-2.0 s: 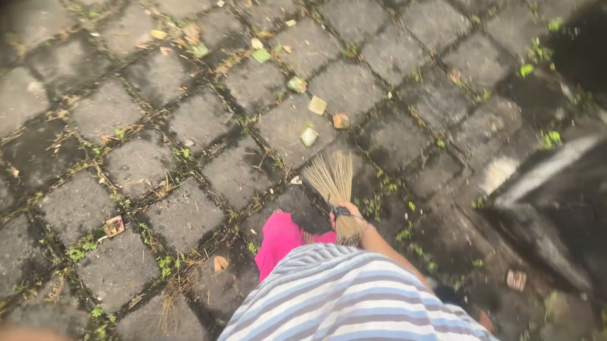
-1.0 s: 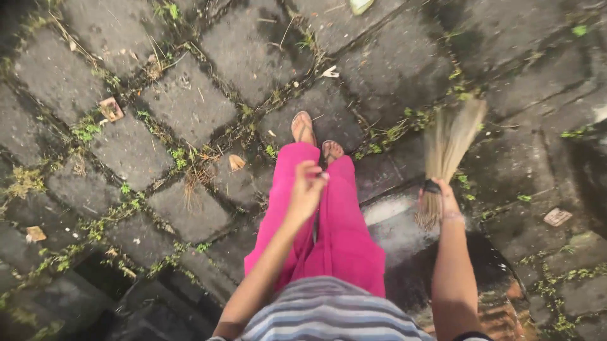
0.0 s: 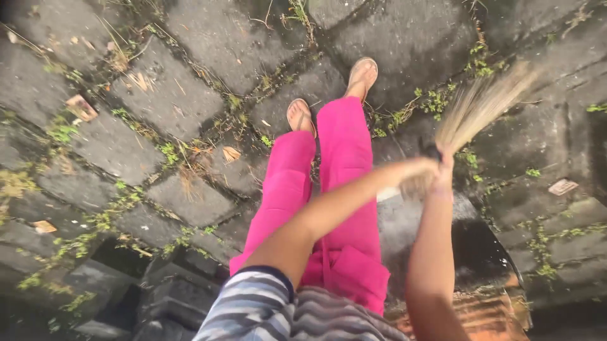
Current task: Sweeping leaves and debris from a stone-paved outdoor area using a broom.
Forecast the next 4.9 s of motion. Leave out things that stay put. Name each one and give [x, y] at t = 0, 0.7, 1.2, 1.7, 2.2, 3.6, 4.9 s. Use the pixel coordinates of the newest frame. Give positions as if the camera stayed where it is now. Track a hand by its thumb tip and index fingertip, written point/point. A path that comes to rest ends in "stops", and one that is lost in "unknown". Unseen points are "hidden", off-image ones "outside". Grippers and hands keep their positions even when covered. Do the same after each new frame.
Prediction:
straw hand broom: [467, 118] [446, 22] outside outside outside outside outside
left hand: [430, 167]/[432, 169] [437, 133]/[450, 141] [375, 54]/[384, 58] outside outside outside outside
right hand: [426, 142]/[419, 139] [431, 110]/[427, 101] [342, 14]/[341, 23] outside outside outside outside

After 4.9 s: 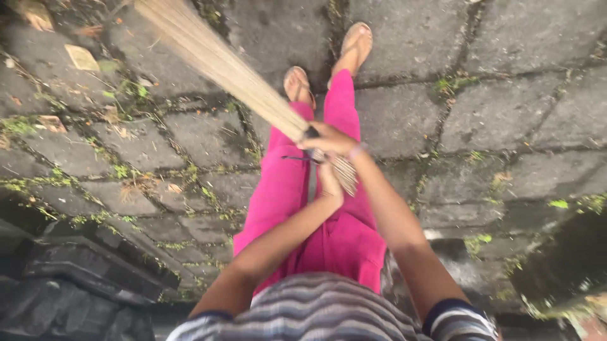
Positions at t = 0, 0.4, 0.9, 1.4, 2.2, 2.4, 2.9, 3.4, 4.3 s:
straw hand broom: [242, 83] [456, 54] [281, 32] outside outside outside outside outside outside
left hand: [329, 157]/[335, 156] [421, 120]/[422, 126] [339, 126]/[349, 121] [397, 58]/[392, 74] outside outside outside outside outside
right hand: [303, 140]/[305, 133] [417, 91]/[409, 93] [323, 106]/[321, 105] [408, 19]/[399, 18] outside outside outside outside outside

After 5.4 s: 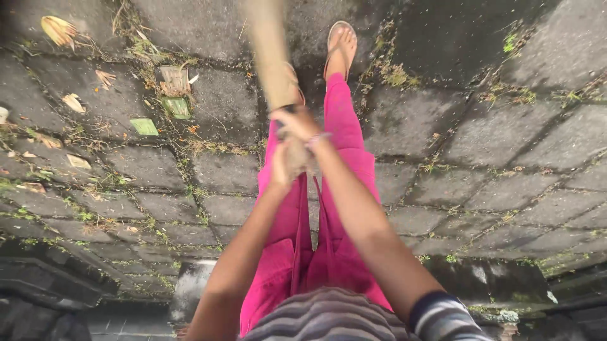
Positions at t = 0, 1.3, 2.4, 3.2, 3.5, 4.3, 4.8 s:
straw hand broom: [274, 71] outside outside outside outside outside outside
left hand: [298, 138]/[313, 139] [436, 71]/[439, 71] outside outside outside outside outside
right hand: [286, 108]/[285, 108] [429, 33]/[414, 44] outside outside outside outside outside

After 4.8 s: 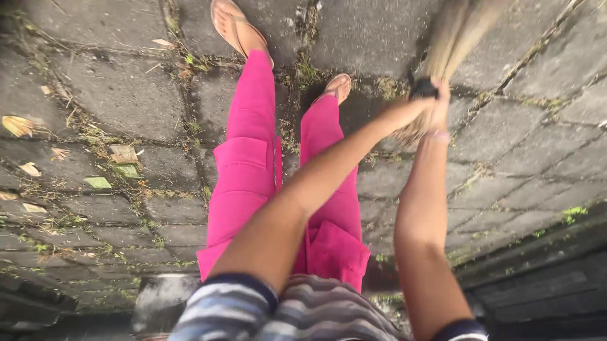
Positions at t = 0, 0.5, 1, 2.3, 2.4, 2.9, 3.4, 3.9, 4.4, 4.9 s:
straw hand broom: [444, 55] [223, 45] outside outside outside outside hidden outside outside outside
left hand: [423, 107]/[416, 116] [265, 113]/[283, 117] [296, 60]/[310, 61] outside outside outside unknown
right hand: [433, 78]/[422, 74] [239, 79]/[242, 80] [272, 17]/[274, 28] outside outside outside unknown

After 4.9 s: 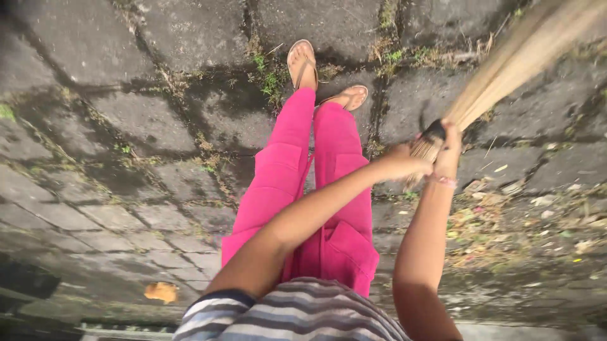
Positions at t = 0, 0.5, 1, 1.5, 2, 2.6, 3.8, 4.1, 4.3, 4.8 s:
straw hand broom: [488, 83] [299, 81] [323, 33] outside outside outside outside outside outside outside
left hand: [428, 172]/[423, 168] [351, 146]/[367, 147] [357, 138]/[359, 144] [468, 68]/[456, 84] [372, 62]/[381, 75] outside/[566, 15] outside outside outside outside
right hand: [440, 122]/[433, 123] [321, 133]/[328, 125] [324, 86]/[327, 81] [437, 24]/[431, 28] [320, 19]/[324, 16] outside outside outside outside outside

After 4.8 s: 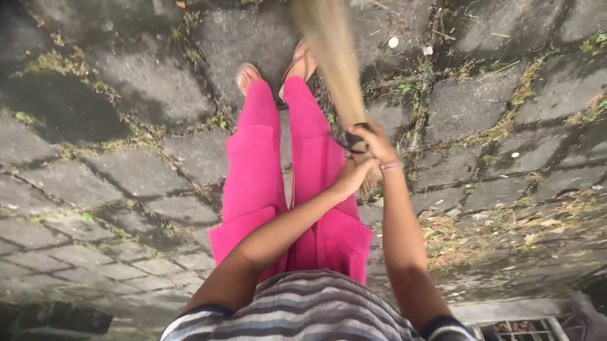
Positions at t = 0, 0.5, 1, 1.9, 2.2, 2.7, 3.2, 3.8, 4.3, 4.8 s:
straw hand broom: [343, 87] [242, 46] outside outside outside outside outside outside outside hidden
left hand: [368, 156]/[372, 161] [311, 145]/[315, 151] [389, 82]/[386, 88] [379, 20]/[381, 32] [281, 46]/[294, 51] outside outside outside outside outside
right hand: [348, 132]/[353, 123] [273, 105]/[283, 88] [395, 39]/[395, 39] outside outside outside outside outside outside unknown

